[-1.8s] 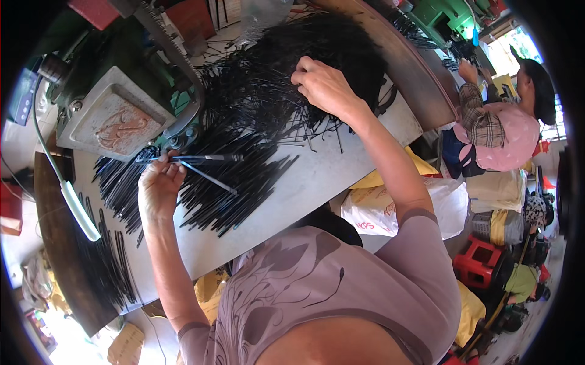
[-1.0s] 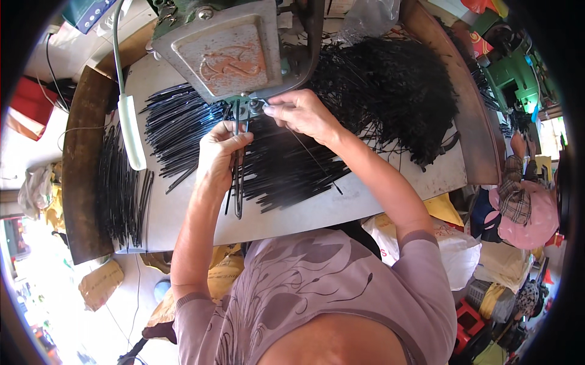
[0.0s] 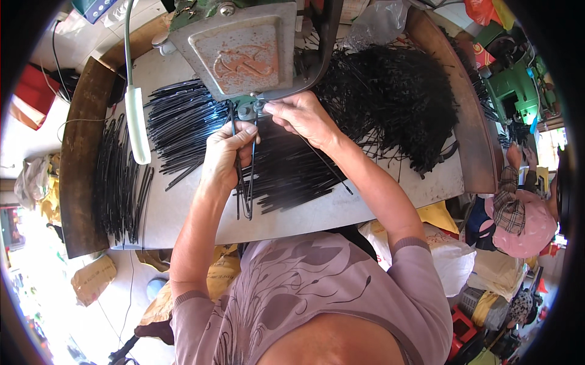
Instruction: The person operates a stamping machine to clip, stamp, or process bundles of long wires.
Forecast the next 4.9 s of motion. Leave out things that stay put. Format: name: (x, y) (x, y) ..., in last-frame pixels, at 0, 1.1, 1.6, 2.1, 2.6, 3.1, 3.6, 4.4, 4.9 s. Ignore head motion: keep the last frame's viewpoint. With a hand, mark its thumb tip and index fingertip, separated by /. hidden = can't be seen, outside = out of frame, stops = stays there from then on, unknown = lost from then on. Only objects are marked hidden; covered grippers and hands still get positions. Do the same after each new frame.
thin black wire: (318, 157) (297, 167) (284, 170) (267, 170) hidden hidden hidden hidden hidden
short black metal rib: hidden hidden hidden hidden hidden hidden (250, 153) (251, 110) (250, 109)
left hand: (252, 127)/(252, 129) (256, 130)/(254, 135) (259, 123)/(257, 129) (252, 121)/(247, 125) (225, 155)/(222, 152) (266, 149)/(265, 145) (252, 137)/(255, 137) (250, 120)/(250, 115) (248, 116)/(246, 108)
right hand: (268, 106)/(267, 114) (267, 115)/(266, 123) (261, 112)/(262, 123) (316, 98)/(313, 104) (334, 119)/(330, 115) (337, 120)/(334, 118) (294, 113)/(290, 106) (285, 93)/(284, 94) (286, 91)/(283, 93)

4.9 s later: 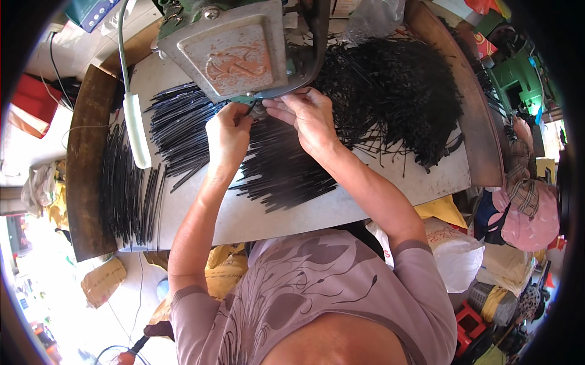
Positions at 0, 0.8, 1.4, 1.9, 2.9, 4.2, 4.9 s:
short black metal rib: (250, 109) (294, 116) (287, 139) (284, 134) (276, 134) (266, 100) hidden
black folding rib assembly: hidden hidden (231, 115) (245, 117) (230, 158) (250, 102) (257, 102)
left hand: (248, 115)/(246, 108) (268, 121)/(271, 122) (228, 127)/(225, 119) (243, 128)/(242, 114) (236, 143)/(239, 153) (235, 99)/(246, 106) (232, 101)/(239, 108)
right hand: (285, 88)/(283, 91) (296, 101)/(296, 102) (276, 110)/(280, 125) (269, 105)/(273, 121) (264, 107)/(268, 121) (291, 84)/(283, 83) (364, 103)/(363, 93)

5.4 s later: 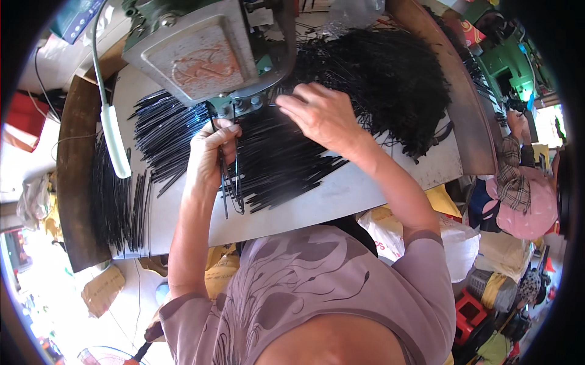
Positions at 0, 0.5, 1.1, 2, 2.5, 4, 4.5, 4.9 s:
black folding rib assembly: (230, 166) (225, 172) (227, 173) (230, 172) (231, 172) (237, 168) (238, 166) (169, 189)
thin black wire: hidden (307, 157) (306, 156) (304, 156) (300, 158) (264, 170) (258, 167) (180, 198)
left hand: (234, 128)/(230, 128) (232, 129)/(230, 115) (233, 129)/(230, 113) unknown
right hand: (289, 109)/(285, 102) (247, 106)/(248, 112) (245, 104)/(246, 111) (244, 103)/(243, 111) (244, 107)/(245, 115) (241, 111)/(241, 121) (249, 111)/(248, 118) (315, 96)/(313, 97)

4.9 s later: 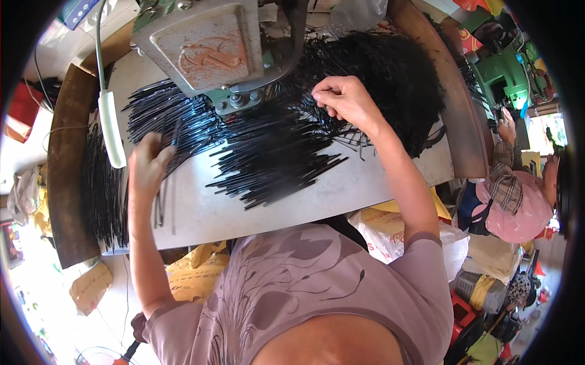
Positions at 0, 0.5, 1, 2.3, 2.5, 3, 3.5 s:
black folding rib assembly: (163, 182) (143, 201) stops
short black metal rib: hidden hidden hidden (227, 112) (227, 112) (240, 111) (275, 112)
left hand: (171, 143)/(166, 137) (258, 127)/(260, 120) (242, 127)/(240, 121) (220, 135)/(219, 120) (219, 134)/(220, 121) (235, 123)/(231, 126) (257, 139)/(257, 141)
right hand: (315, 95)/(312, 96) (314, 109)/(310, 106) (295, 93)/(294, 91) (262, 83)/(260, 83) (262, 84)/(258, 83) (259, 96)/(256, 95) (273, 118)/(275, 119)

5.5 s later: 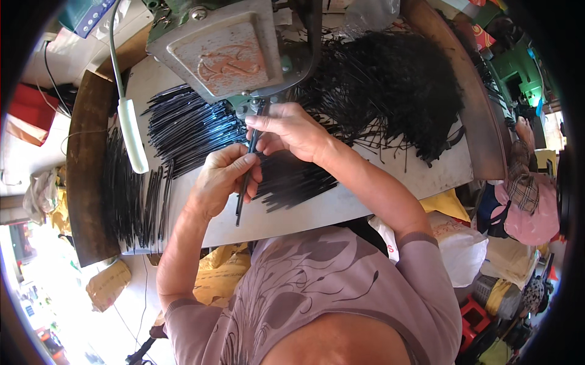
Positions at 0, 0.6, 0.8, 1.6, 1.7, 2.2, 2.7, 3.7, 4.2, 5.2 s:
short black metal rib: (260, 123) (264, 98) (263, 98) hidden hidden hidden hidden hidden hidden hidden
black folding rib assembly: (247, 172) (245, 102) (246, 101) (256, 100) (257, 101) (272, 134) (244, 161) (239, 169) (244, 166) (244, 167)
left hand: (251, 153)/(253, 160) (234, 102)/(245, 109) (234, 100)/(244, 106) (235, 105)/(245, 108) (231, 105)/(243, 109) (234, 115)/(240, 112) (247, 124)/(246, 124) (245, 131)/(244, 113) (252, 131)/(249, 113) (250, 131)/(248, 113)
right hand: (253, 118)/(254, 125) (289, 80)/(282, 81) (287, 80)/(280, 80) (289, 85)/(280, 87) (292, 86)/(283, 89) (388, 109)/(385, 103) (389, 108)/(385, 103) (324, 96)/(322, 91) (313, 96)/(308, 85) (265, 98)/(264, 109)

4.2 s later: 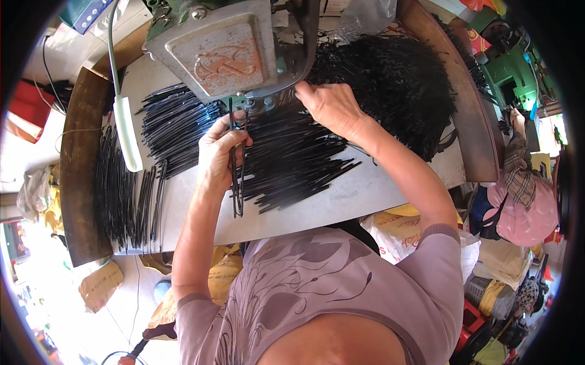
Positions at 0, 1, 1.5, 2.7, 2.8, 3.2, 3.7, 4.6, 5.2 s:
black folding rib assembly: (237, 166) (236, 168) hidden (245, 163) (246, 163) (247, 164) (251, 164) hidden hidden
thin black wire: hidden (320, 153) (320, 153) (282, 169) (279, 169) (278, 168) (273, 170) hidden hidden
right hand: (306, 97)/(302, 86) (258, 99)/(258, 109) (258, 98)/(256, 108) (256, 109)/(257, 121) (255, 109)/(256, 120) (255, 108)/(255, 120) (255, 108)/(254, 119) (334, 112)/(329, 108) (340, 120)/(333, 117)

